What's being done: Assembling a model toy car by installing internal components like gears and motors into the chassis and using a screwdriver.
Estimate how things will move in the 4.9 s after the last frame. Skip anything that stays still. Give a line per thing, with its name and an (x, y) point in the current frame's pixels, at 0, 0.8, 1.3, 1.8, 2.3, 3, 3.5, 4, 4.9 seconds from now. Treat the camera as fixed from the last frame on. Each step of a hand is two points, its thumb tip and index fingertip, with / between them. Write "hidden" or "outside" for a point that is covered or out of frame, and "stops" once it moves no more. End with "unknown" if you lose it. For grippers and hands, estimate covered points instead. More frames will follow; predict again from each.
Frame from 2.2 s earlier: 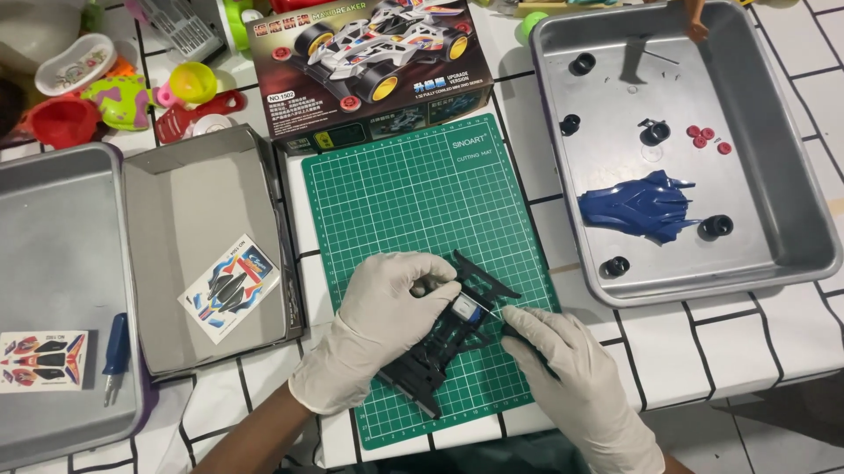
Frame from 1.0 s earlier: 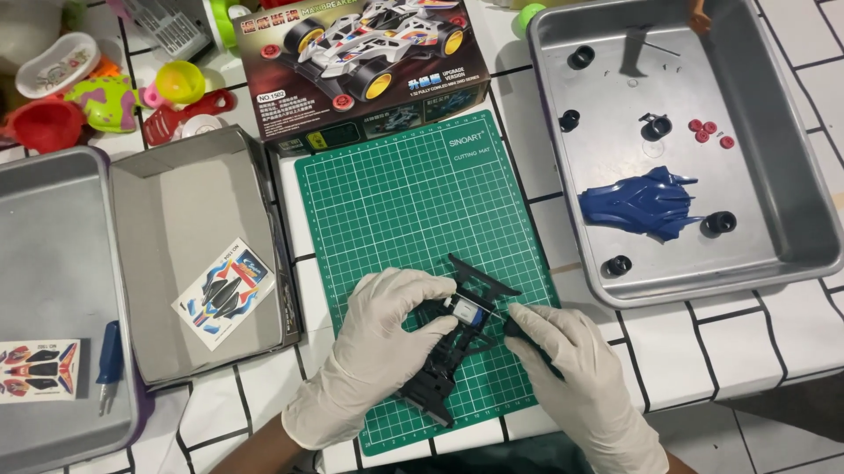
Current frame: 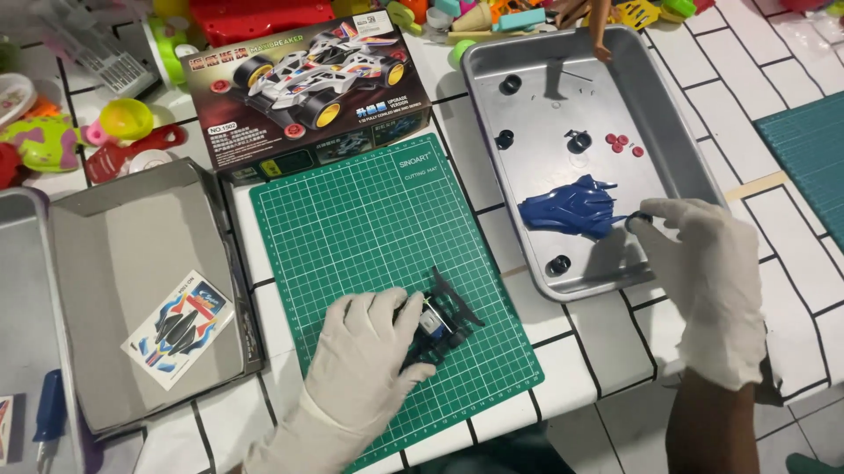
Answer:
black toy car chassis: (425, 332) (417, 323) (419, 324) (415, 324) (414, 325) (418, 325) (419, 321) (397, 325) (407, 331)
black toy wheel: (638, 221) (449, 272) (433, 274) (430, 282) (430, 283) (431, 282) (432, 284) (406, 284) (416, 293)
thin metal axle: (439, 317) hidden hidden hidden hidden hidden hidden (419, 317) (428, 321)
left hand: (434, 373)/(415, 298) (446, 356)/(409, 290) (440, 358)/(404, 287) (432, 350)/(410, 285) (435, 347)/(407, 291) (438, 360)/(403, 290) (438, 357)/(405, 285) (431, 370)/(387, 265) (427, 357)/(392, 280)
right hand: (634, 222)/(643, 202) (458, 288)/(442, 265) (439, 281)/(431, 267) (436, 289)/(426, 267) (436, 289)/(424, 266) (438, 291)/(425, 272) (442, 292)/(424, 269) (420, 378)/(397, 266) (426, 354)/(399, 274)

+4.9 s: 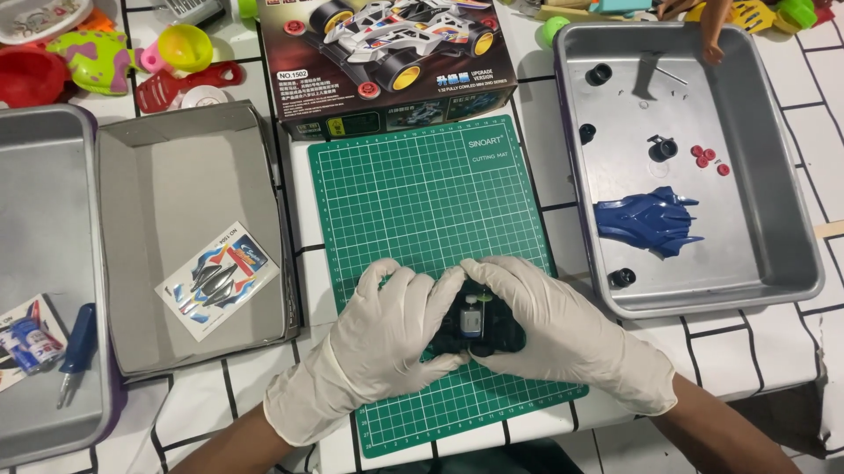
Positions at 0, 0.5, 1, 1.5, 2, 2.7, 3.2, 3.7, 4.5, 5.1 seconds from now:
black toy car chassis: (459, 324) (461, 323) (456, 291) (454, 291) (454, 296) (453, 279) (439, 269) (426, 275) stops
black toy wheel: (475, 286) (476, 286) (470, 257) (470, 255) (472, 261) (477, 258) (482, 254) (467, 251) stops
black toy wheel: (662, 150) (662, 150) (662, 150) (662, 150) (670, 142) (500, 281) (492, 295) (483, 306) (478, 310) (474, 313)
thin metal axle: (483, 317) (484, 317) (474, 288) (474, 288) (476, 295) (480, 285) (483, 276) (470, 271) stops
left hand: (471, 353)/(453, 268) (471, 354)/(457, 267) (461, 331)/(450, 248) (467, 336)/(446, 252) (475, 352)/(449, 260) (520, 319)/(492, 284) (490, 326)/(482, 291) (481, 326)/(468, 290) (480, 330)/(461, 293) (474, 329)/(463, 304)
right hand: (473, 350)/(464, 264) (471, 352)/(459, 273) (585, 293)/(591, 254) (657, 283)/(613, 268) (667, 154)/(661, 137) (493, 294)/(487, 264) (486, 309)/(500, 280) (490, 318)/(493, 298) (486, 315)/(541, 323) (481, 323)/(481, 300)

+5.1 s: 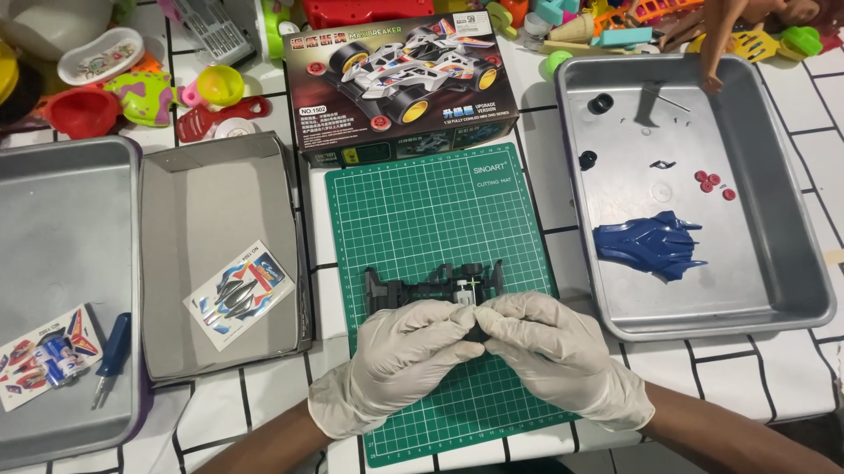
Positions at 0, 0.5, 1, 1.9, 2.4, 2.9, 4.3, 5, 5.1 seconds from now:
black toy car chassis: (433, 291) (433, 296) (445, 306) (447, 311) (450, 313) (449, 312) (432, 310) (430, 299) (429, 298)
black toy wheel: (471, 271) (473, 273) (482, 278) (486, 284) (487, 287) (487, 288) hidden hidden hidden
black toy wheel: (479, 329) (505, 333) (783, 219) (824, 212) (775, 217) (734, 222) (716, 219) stops
thin metal axle: (473, 290) (475, 294) (485, 311) (489, 318) (491, 321) (490, 321) hidden hidden hidden
left hand: (480, 345)/(468, 319) (479, 347)/(455, 295) (475, 349)/(469, 312) (472, 347)/(472, 313) (469, 353)/(473, 317) (468, 352)/(474, 315) (453, 310)/(449, 277) (465, 330)/(451, 305) (463, 324)/(448, 307)
right hand: (486, 339)/(485, 316) (494, 343)/(509, 323) (799, 225)/(750, 187) (837, 196)/(794, 191) (775, 202)/(745, 201) (727, 237)/(702, 205) (453, 315)/(449, 295) (481, 317)/(470, 311) (471, 342)/(467, 301)

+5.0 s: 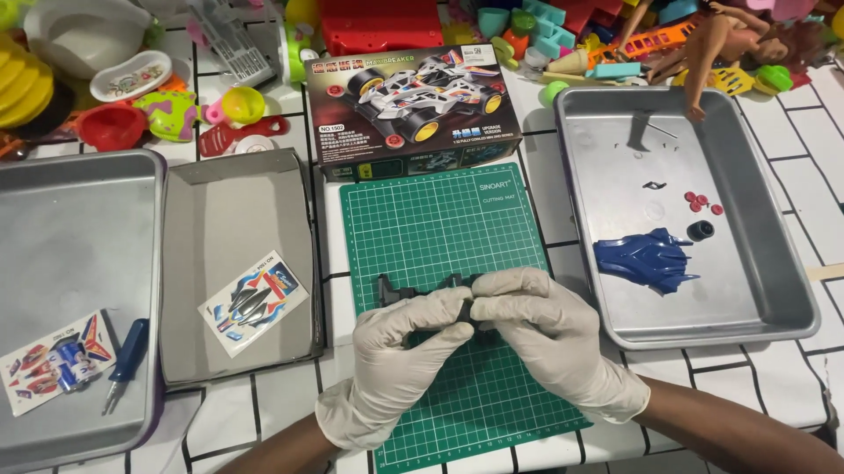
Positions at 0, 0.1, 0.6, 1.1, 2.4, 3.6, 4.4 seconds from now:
black toy car chassis: (442, 300) (441, 300) (447, 307) (447, 312) (443, 309) (443, 310) (460, 313)
left hand: (474, 329)/(462, 305) (472, 324)/(458, 307) (477, 332)/(461, 299) (476, 334)/(460, 298) (467, 325)/(466, 322) (490, 347)/(471, 299) (473, 370)/(487, 349)
right hand: (490, 316)/(480, 311) (481, 340)/(477, 301) (482, 327)/(492, 290) (487, 327)/(489, 301) (473, 346)/(479, 287) (461, 348)/(460, 325) (809, 194)/(786, 189)

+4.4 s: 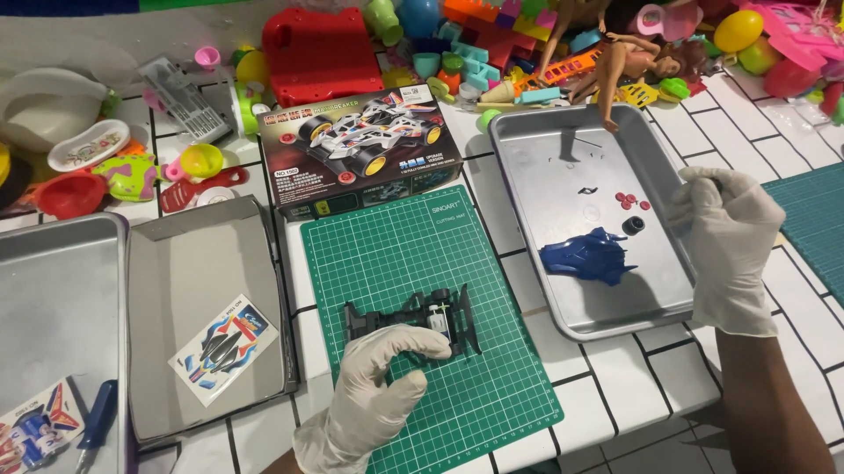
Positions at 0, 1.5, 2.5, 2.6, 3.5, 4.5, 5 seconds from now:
black toy car chassis: (411, 321) (413, 323) (406, 327) (409, 328) (435, 318) stops
black toy wheel: (440, 296) (441, 296) (440, 294) (441, 294) (465, 287) stops
blue car body shell: (585, 257) (585, 257) (587, 257) (590, 259) (611, 224) (589, 267) (589, 267)
thin metal axle: (588, 142) (588, 142) (588, 142) (588, 142) (588, 142) (597, 139) (623, 157)
left hand: (425, 370)/(443, 353) (413, 365)/(433, 346) (382, 342)/(359, 277) (378, 371)/(357, 284) (393, 375)/(374, 279) (398, 378)/(379, 293) (400, 376)/(380, 288)
right hand: (702, 180)/(683, 177) (660, 238)/(641, 215) (615, 287)/(600, 232) (615, 290)/(602, 230) (632, 263)/(622, 216) (601, 141)/(599, 135) (670, 194)/(659, 199)

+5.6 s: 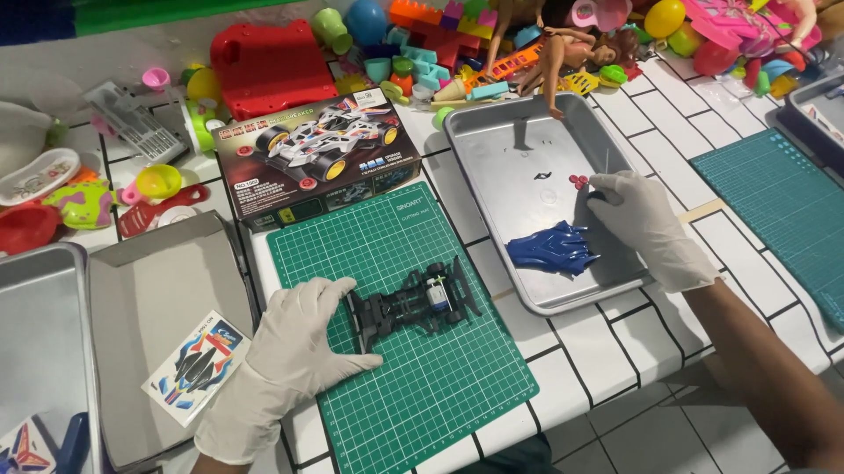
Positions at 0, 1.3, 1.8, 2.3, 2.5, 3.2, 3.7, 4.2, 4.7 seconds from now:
black toy car chassis: (411, 307) (405, 298) (405, 298) (405, 298) (405, 298) (405, 298) (404, 302) (426, 317) (400, 311)
black toy wheel: (437, 270) (431, 268) (431, 268) (431, 268) (431, 268) (431, 268) (431, 268) (473, 309) hidden
black toy wheel: (596, 199) (389, 331) (394, 337) (394, 336) (395, 334) (399, 306) (446, 285) (460, 236) (404, 273)
thin metal axle: (607, 163) hidden (410, 344) (407, 340) (408, 337) (428, 331) (443, 326) (435, 260) (379, 305)
left hand: (382, 365)/(351, 285) (390, 337)/(389, 318) (397, 339)/(398, 326) (404, 342)/(394, 326) (402, 334)/(384, 318) (393, 315)/(387, 290) (382, 305)/(339, 277) (397, 326)/(366, 309) (395, 326)/(371, 310)
right hand: (595, 202)/(590, 181) (431, 347)/(412, 338) (436, 337)/(415, 329) (444, 342)/(417, 329) (457, 345)/(420, 324) (433, 325)/(412, 286) (453, 301)/(450, 274) (462, 256)/(471, 235) (410, 295)/(408, 274)

